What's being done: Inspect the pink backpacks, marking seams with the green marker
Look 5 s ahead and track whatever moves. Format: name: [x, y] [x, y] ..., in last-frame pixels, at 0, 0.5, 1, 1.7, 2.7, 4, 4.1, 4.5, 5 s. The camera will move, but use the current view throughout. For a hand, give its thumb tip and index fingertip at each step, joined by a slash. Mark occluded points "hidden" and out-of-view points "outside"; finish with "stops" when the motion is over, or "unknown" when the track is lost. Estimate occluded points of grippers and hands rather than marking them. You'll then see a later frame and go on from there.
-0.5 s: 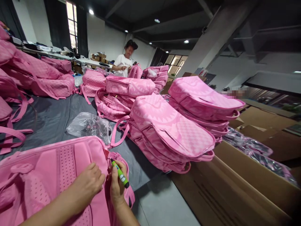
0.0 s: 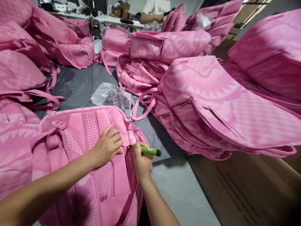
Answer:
pink patterned backpack: [89, 169] [89, 166] [89, 165] [89, 165] hidden [99, 188] [100, 189] [103, 184] [100, 189]
green marker: [146, 150] [141, 146] [142, 145] [140, 143] outside [113, 194] [112, 195] [117, 161] [110, 136]
left hand: [124, 149]/[120, 147] [124, 148]/[120, 145] [124, 148]/[120, 146] [124, 148]/[120, 145] outside [97, 154]/[107, 120] [97, 157]/[107, 121] [100, 144]/[108, 119] [100, 136]/[105, 118]
right hand: [137, 143]/[136, 147] [131, 141]/[130, 145] [132, 140]/[130, 146] [132, 137]/[131, 145] outside/[176, 203] [100, 183]/[91, 181] [100, 183]/[92, 182] [106, 155]/[107, 143] [112, 144]/[110, 124]

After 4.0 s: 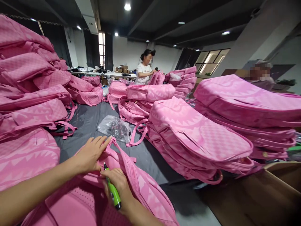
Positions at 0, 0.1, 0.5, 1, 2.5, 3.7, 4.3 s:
pink patterned backpack: [101, 195] [101, 196] [104, 194] [100, 202] [98, 190] [99, 191] [101, 194]
green marker: [112, 190] [111, 190] [116, 167] [111, 154] [110, 161] [110, 162] [109, 167]
left hand: [101, 166]/[111, 138] [101, 169]/[110, 140] [104, 159]/[111, 139] [103, 154]/[109, 139] [103, 148]/[107, 143] [103, 149]/[106, 143] [89, 166]/[104, 137]
right hand: [104, 182]/[99, 177] [103, 181]/[99, 176] [109, 164]/[110, 152] [112, 162]/[112, 144] [106, 161]/[103, 160] [106, 163]/[103, 162] [105, 167]/[102, 166]

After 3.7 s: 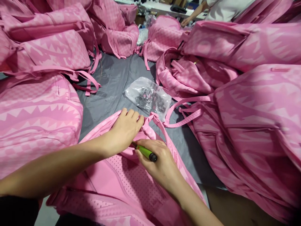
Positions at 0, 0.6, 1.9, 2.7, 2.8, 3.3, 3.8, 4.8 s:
pink patterned backpack: [125, 179] [127, 184] [137, 191] [137, 184] [138, 183] [134, 178] [128, 177] [128, 176]
green marker: [145, 152] [144, 161] [131, 172] [137, 169] [136, 166] [129, 154] [124, 151] [127, 151]
left hand: [134, 127]/[139, 119] [115, 144]/[138, 111] [108, 147]/[135, 114] [111, 134]/[124, 105] [110, 134]/[121, 107] [111, 132]/[120, 108] [110, 132]/[119, 108] [110, 129]/[120, 109]
right hand: [139, 151]/[134, 148] [137, 158]/[133, 155] [126, 168]/[119, 162] [131, 168]/[124, 161] [130, 161]/[124, 154] [121, 150]/[119, 143] [119, 148]/[118, 141] [119, 147]/[117, 141]

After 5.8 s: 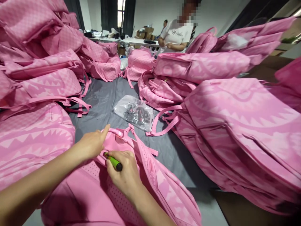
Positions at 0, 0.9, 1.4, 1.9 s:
pink patterned backpack: [120, 188] [110, 150] [108, 155] [115, 189]
green marker: [114, 163] hidden hidden [172, 138]
left hand: [101, 144]/[108, 126] [105, 140]/[111, 124] [103, 144]/[111, 125] [117, 133]/[117, 118]
right hand: [110, 162]/[105, 158] [145, 128]/[142, 130] unknown

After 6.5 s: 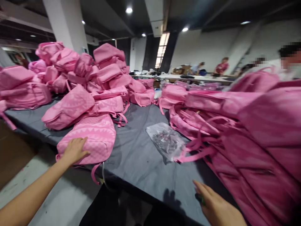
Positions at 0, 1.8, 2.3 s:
green marker: [201, 199] [175, 188] hidden
pink patterned backpack: [88, 139] [126, 188] [126, 169]
left hand: [88, 150]/[87, 139] [112, 145]/[107, 136] [152, 152]/[146, 137]
right hand: [213, 198]/[196, 180] [169, 186]/[173, 190] unknown

